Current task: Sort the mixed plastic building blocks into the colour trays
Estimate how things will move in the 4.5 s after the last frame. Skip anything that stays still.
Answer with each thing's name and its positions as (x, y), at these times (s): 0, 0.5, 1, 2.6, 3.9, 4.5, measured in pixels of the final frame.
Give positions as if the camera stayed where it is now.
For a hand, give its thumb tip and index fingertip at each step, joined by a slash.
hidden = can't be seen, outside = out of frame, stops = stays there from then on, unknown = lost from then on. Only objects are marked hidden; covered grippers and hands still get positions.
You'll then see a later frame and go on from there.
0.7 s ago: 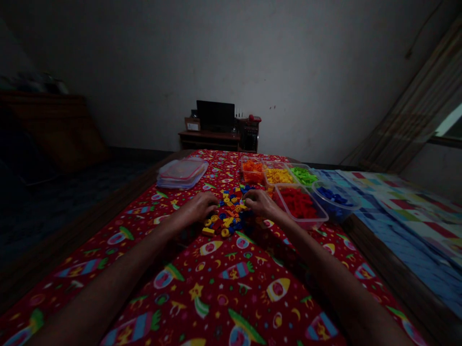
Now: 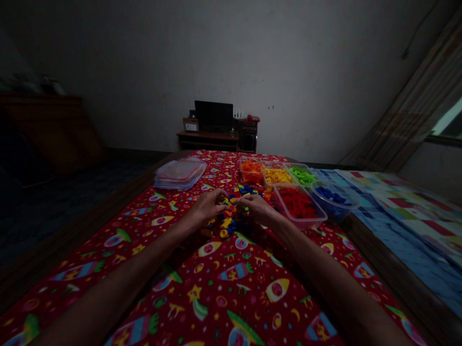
left hand: (231, 208)/(228, 200) (232, 205)/(229, 194) (234, 208)/(233, 196) (209, 193)/(210, 189) (219, 203)/(225, 200) (222, 208)/(224, 202)

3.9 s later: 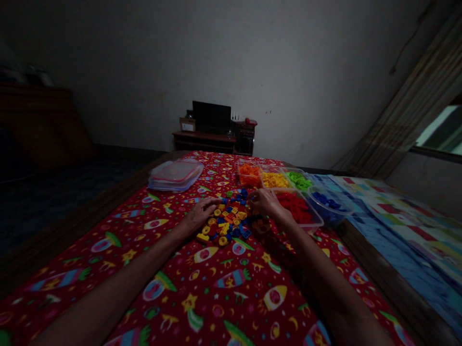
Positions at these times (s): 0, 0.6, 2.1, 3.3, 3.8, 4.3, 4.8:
handful of yellow blocks: hidden (248, 201) (229, 200) (273, 180) hidden hidden hidden
left hand: (217, 206)/(222, 204) (219, 211)/(221, 205) (226, 207)/(221, 202) (211, 205)/(214, 208) (210, 206)/(211, 209) (210, 205)/(212, 208) (198, 221)/(207, 217)
right hand: (250, 203)/(246, 201) (245, 208)/(238, 203) (223, 205)/(227, 207) (274, 182)/(268, 181) unknown

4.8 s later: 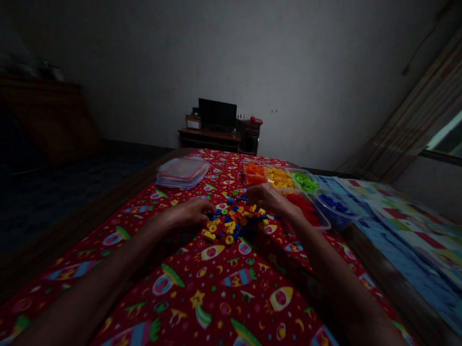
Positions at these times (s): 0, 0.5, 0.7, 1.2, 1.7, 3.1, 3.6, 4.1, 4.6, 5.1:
handful of yellow blocks: hidden hidden (233, 215) (238, 215) hidden hidden hidden hidden (255, 208) hidden
left hand: (205, 219)/(214, 215) (214, 223)/(219, 225) (210, 220)/(210, 224) (216, 225)/(219, 227) (231, 217)/(232, 203) (209, 232)/(213, 229) (207, 225)/(208, 227) (223, 224)/(225, 225) (224, 230)/(225, 226) (216, 232)/(225, 230)
right hand: (256, 201)/(246, 200) (230, 232)/(231, 228) (237, 223)/(237, 220) (237, 221)/(233, 220) (231, 221)/(223, 221) (236, 226)/(233, 227) (241, 220)/(236, 221) (230, 240)/(224, 237) (251, 211)/(251, 211) (248, 217)/(247, 215)

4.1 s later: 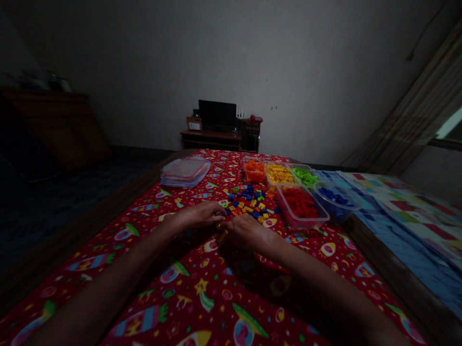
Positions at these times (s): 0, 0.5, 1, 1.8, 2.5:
handful of yellow blocks: hidden (254, 203) hidden hidden (242, 201)
left hand: (224, 219)/(226, 220) (225, 224)/(226, 220) (217, 226)/(226, 225) (230, 226)/(232, 225) (238, 207)/(237, 201)
right hand: (230, 233)/(224, 230) (250, 205)/(250, 206) (248, 211)/(247, 210) (255, 207)/(256, 211) (239, 203)/(240, 209)

